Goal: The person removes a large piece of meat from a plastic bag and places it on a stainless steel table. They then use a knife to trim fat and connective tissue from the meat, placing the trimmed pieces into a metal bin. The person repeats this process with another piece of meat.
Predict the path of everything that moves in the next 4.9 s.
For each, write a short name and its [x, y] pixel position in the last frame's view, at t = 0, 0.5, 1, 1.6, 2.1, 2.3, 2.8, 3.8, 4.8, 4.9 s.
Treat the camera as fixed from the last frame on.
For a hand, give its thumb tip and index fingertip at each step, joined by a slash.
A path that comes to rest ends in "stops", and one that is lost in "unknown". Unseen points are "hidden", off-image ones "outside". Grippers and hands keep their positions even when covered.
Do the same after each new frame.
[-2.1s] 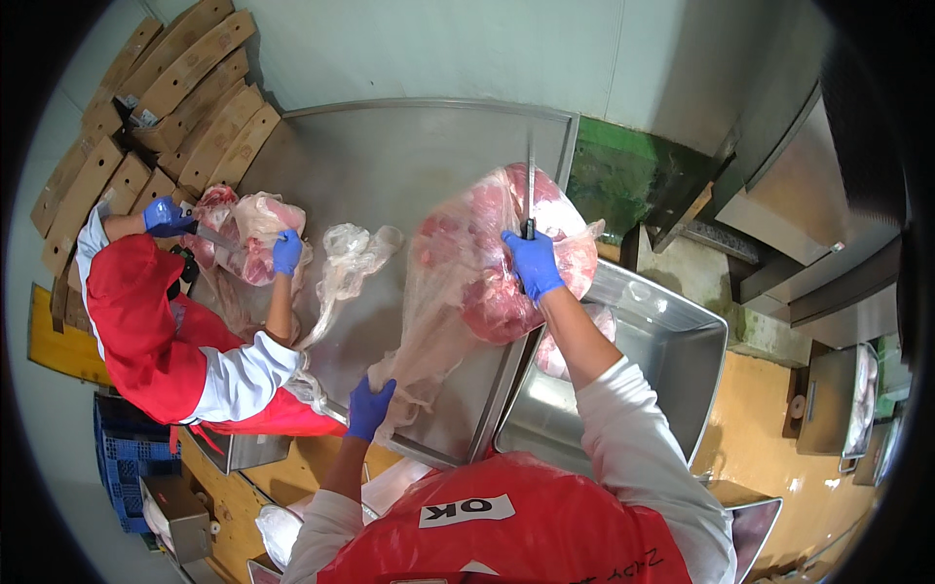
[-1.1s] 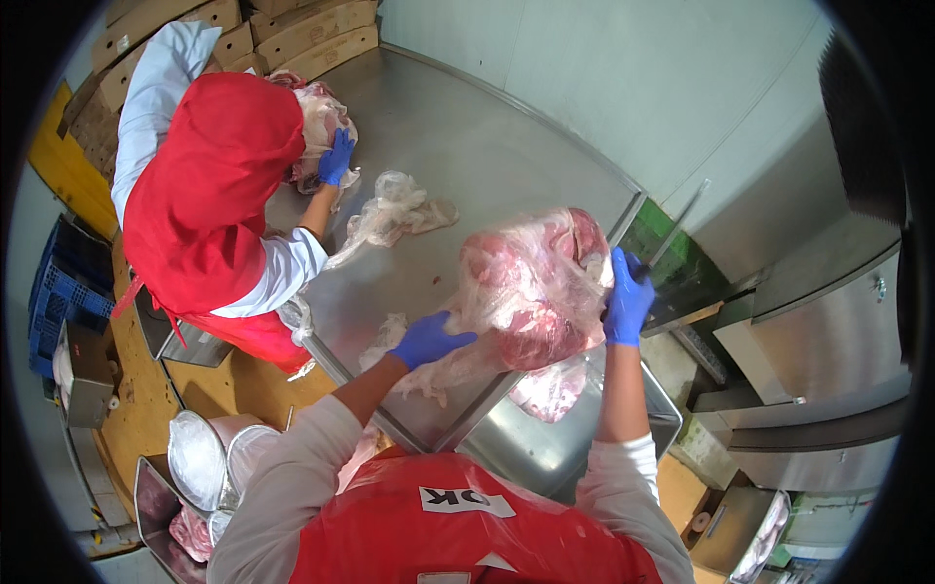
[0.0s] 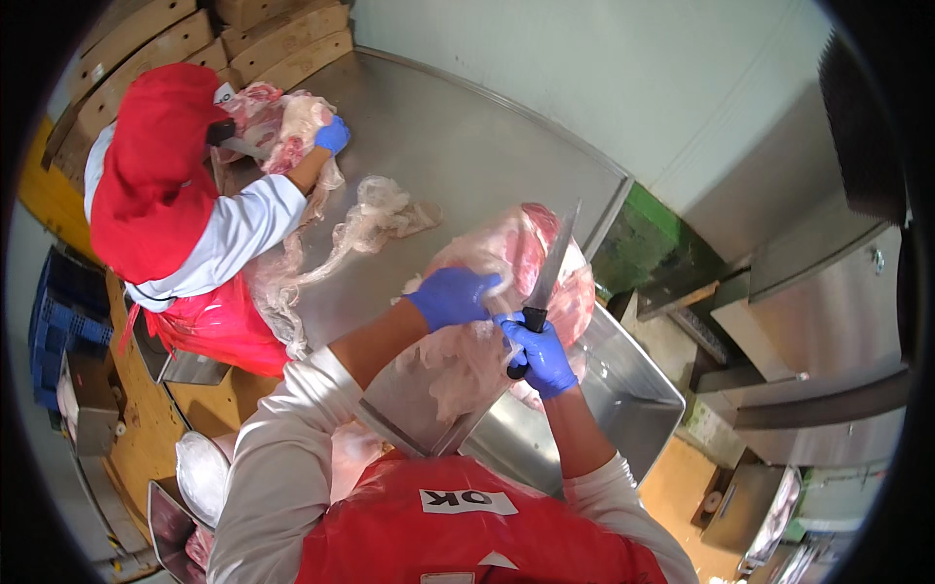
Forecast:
black-handled knife: [545, 285] [532, 352] [590, 304] [554, 398] [544, 402] [545, 409] [586, 411] [561, 345] [576, 340] [572, 348]
large rounded piece of raw meat: [514, 277] [514, 277] [514, 277] [514, 277] [514, 277] [514, 277] [514, 277] [544, 288] [544, 157] [544, 157]
pink-stained plastic bag: [467, 343] [457, 353] [464, 364] [445, 372] [424, 360] [408, 342] [409, 339] [409, 339] [427, 327] [431, 328]
left hand: [492, 311]/[495, 280] [415, 403]/[398, 392] [465, 384]/[435, 335] [429, 400]/[419, 386] [375, 346]/[367, 336] [361, 305]/[350, 297] [463, 401]/[462, 371] [440, 325]/[421, 259] [474, 337]/[466, 317] [478, 332]/[475, 322]
right hand: [507, 326]/[501, 321] [509, 363]/[508, 366] [574, 330]/[578, 333] [547, 411]/[546, 418] [520, 424]/[520, 430] [522, 427]/[520, 437] [562, 425]/[557, 432] [531, 355]/[530, 362] [556, 361]/[553, 363] [553, 375]/[552, 375]

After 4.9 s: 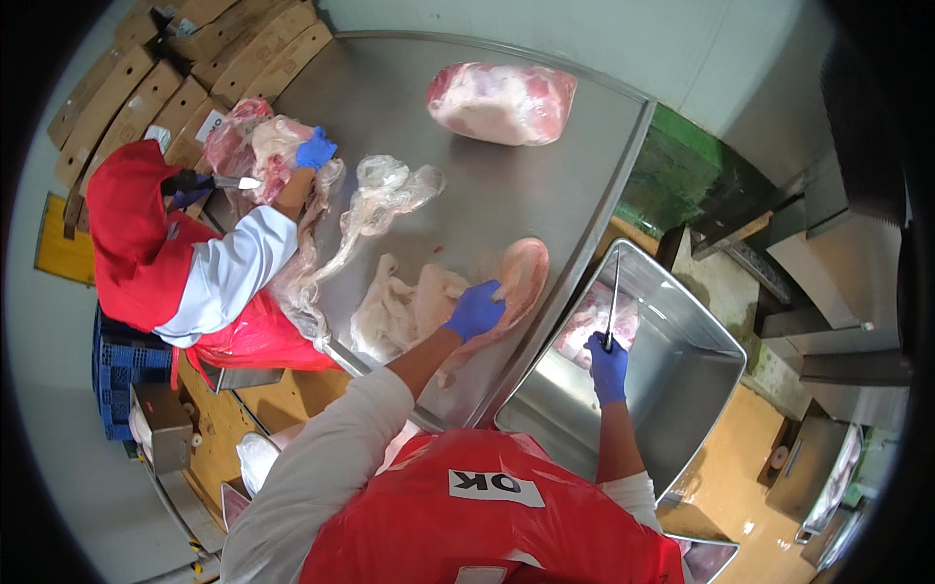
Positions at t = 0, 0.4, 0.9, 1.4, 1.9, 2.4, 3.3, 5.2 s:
black-handled knife: [612, 307] [564, 266] [512, 258] stops
pink-stained plastic bag: [450, 302] [414, 308] [431, 312] [430, 303] [416, 336] [378, 358] hidden hidden
long tangled plastic wrapping: [377, 200] [377, 200] [377, 200] [377, 200] [377, 200] [377, 200] [377, 200] [431, 317]
left hand: [503, 300]/[500, 289] [388, 314]/[348, 297] [423, 326]/[407, 318] [425, 315]/[440, 307] [391, 322]/[432, 317] [367, 346]/[393, 343] [332, 405]/[312, 401] [417, 376]/[413, 359]
right hand: [592, 339]/[592, 338] [567, 307]/[578, 295] [440, 321]/[455, 302] [444, 292]/[447, 276] [429, 327]/[428, 303] [408, 355]/[403, 321] [514, 343]/[515, 337] [458, 379]/[455, 370]

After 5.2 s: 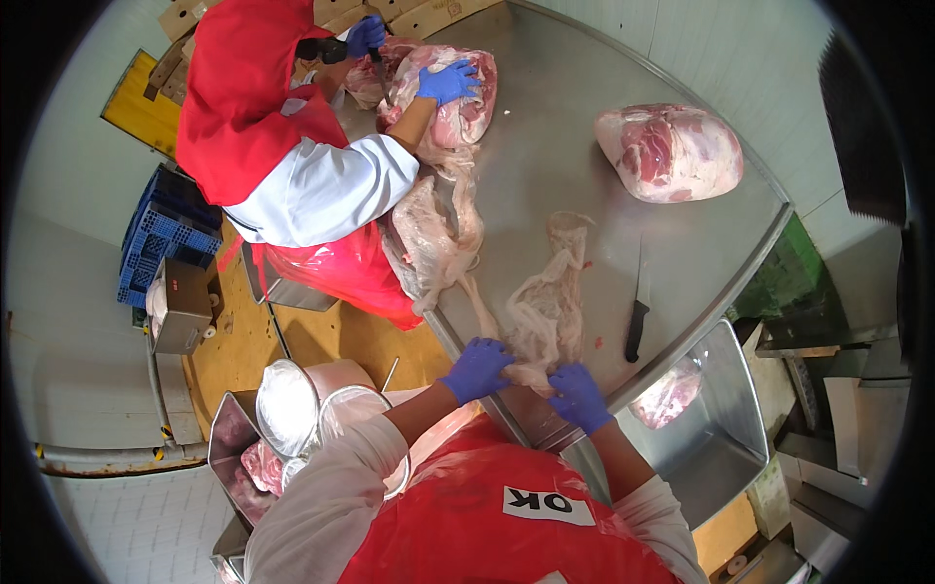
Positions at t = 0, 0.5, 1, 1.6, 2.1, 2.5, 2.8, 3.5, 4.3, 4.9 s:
long tangled plastic wrapping: [533, 321] [534, 326] [530, 327] [525, 319] [530, 323] [530, 324] [525, 320] [515, 316] [531, 319] [524, 320]
left hand: [512, 380]/[513, 361] [504, 373]/[502, 357] [453, 242]/[450, 238] [426, 240]/[414, 234] [517, 243]/[513, 237] [454, 228]/[434, 229] [417, 216]/[422, 219] [413, 244]/[406, 247] [417, 178]/[413, 182] [399, 211]/[401, 213]
right hand: [551, 396]/[552, 386] [545, 401]/[546, 396] [541, 409]/[542, 406] [539, 424]/[536, 419] [535, 424]/[535, 418] [543, 428]/[544, 424] [544, 424]/[545, 418] [558, 410]/[561, 400] [564, 431]/[564, 418] [559, 428]/[562, 419]

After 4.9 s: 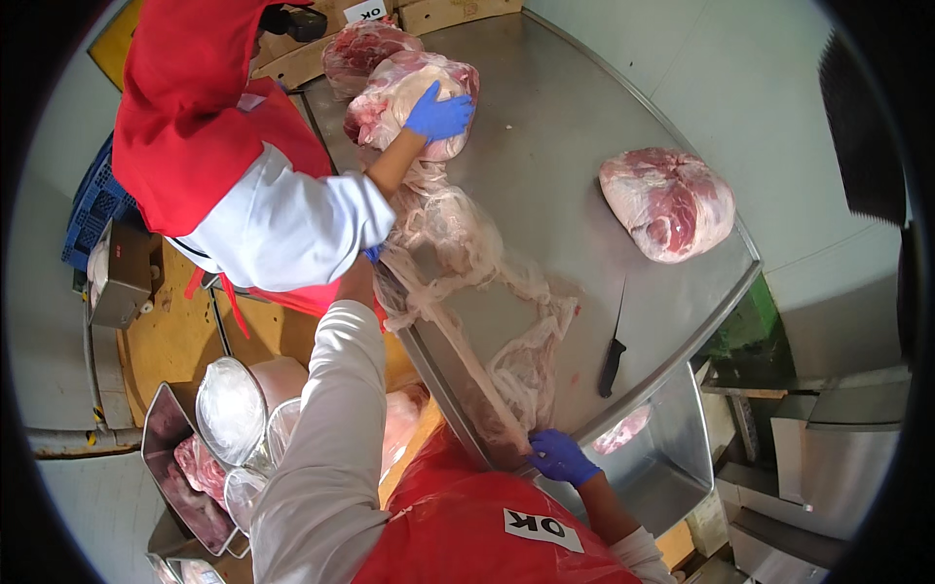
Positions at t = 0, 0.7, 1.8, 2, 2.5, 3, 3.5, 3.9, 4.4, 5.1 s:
long tangled plastic wrapping: [489, 343] [498, 338] [482, 325] [482, 326] [481, 327] [479, 325] [497, 342] [499, 374] [490, 368] [497, 356]
left hand: [371, 211]/[372, 214] [415, 205]/[381, 209] [373, 197]/[378, 198] [381, 185]/[386, 187] [370, 198]/[374, 198] [393, 208]/[400, 208] [420, 272]/[430, 272] [471, 356]/[481, 349] [510, 450]/[519, 436] [424, 315]/[454, 319]
right hand: [528, 458]/[530, 448] [529, 459]/[531, 450] [522, 437]/[531, 431] [524, 435]/[533, 432] [525, 433]/[534, 430] [521, 431]/[529, 428] [519, 435]/[526, 428] [538, 319]/[543, 304] [465, 349]/[469, 352] [453, 340]/[453, 339]

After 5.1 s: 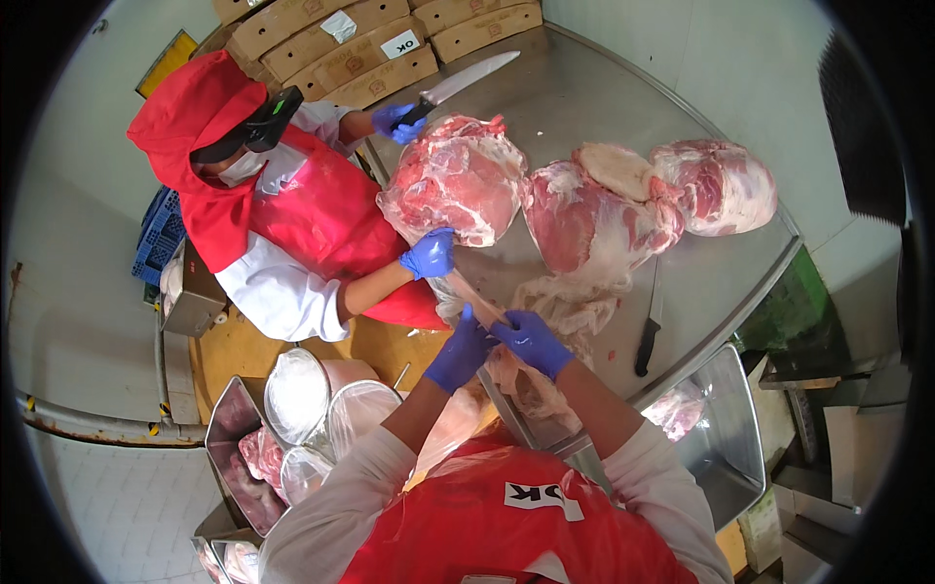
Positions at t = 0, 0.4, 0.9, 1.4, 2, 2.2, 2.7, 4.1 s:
long tangled plastic wrapping: [536, 343] [522, 353] [524, 363] [518, 367] [518, 370] [519, 372] [513, 374] [483, 410]
large raw meat with fat flap: [600, 212] [600, 212] [620, 240] [610, 232] [605, 221] [608, 222] [605, 220] [600, 220]
left hand: [469, 306]/[499, 310] [492, 302]/[498, 302] [451, 330]/[454, 335] [418, 372]/[422, 375] [404, 387]/[408, 393] [410, 394]/[413, 399] [397, 408]/[400, 415] [338, 424]/[348, 428]
right hand: [494, 327]/[496, 328] [521, 327]/[527, 311] [553, 310]/[571, 257] [568, 268]/[574, 220] [578, 247]/[575, 213] [579, 247]/[577, 214] [579, 248]/[576, 212] [523, 286]/[533, 247]

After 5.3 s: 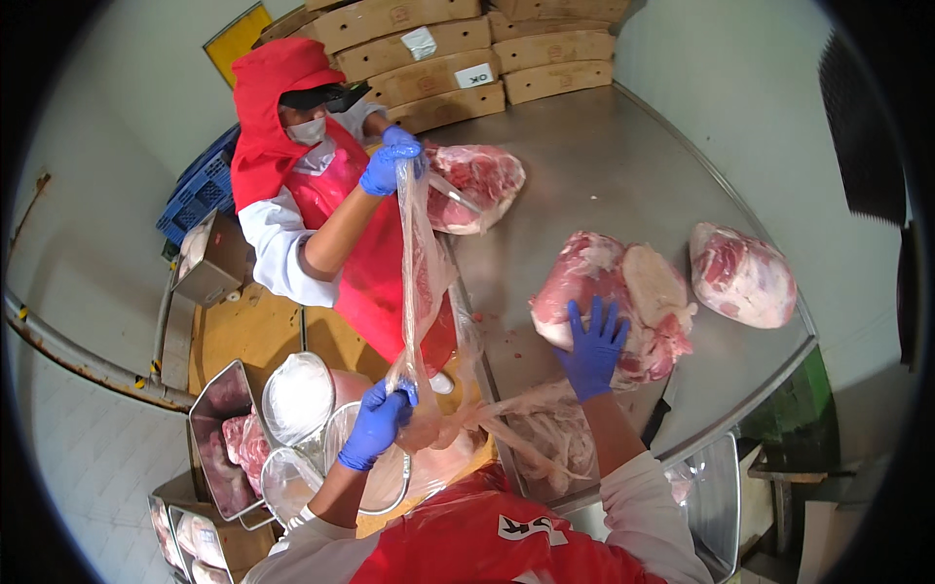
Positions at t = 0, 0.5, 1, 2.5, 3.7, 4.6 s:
long tangled plastic wrapping: [497, 423] [526, 435] [561, 448] [403, 408] [293, 433] [438, 432]
large raw meat with fat flap: [614, 307] [630, 289] [640, 269] [621, 317] [607, 285] [609, 306]
left hand: [402, 396]/[410, 398] [450, 412]/[454, 421] [521, 465]/[524, 462] [340, 401]/[327, 368] [229, 413]/[224, 395] [515, 410]/[510, 387]
right hand: [559, 343]/[570, 303] [568, 304]/[586, 267] [551, 393]/[540, 376] [585, 369]/[593, 325] [599, 320]/[604, 288] [619, 330]/[612, 314]

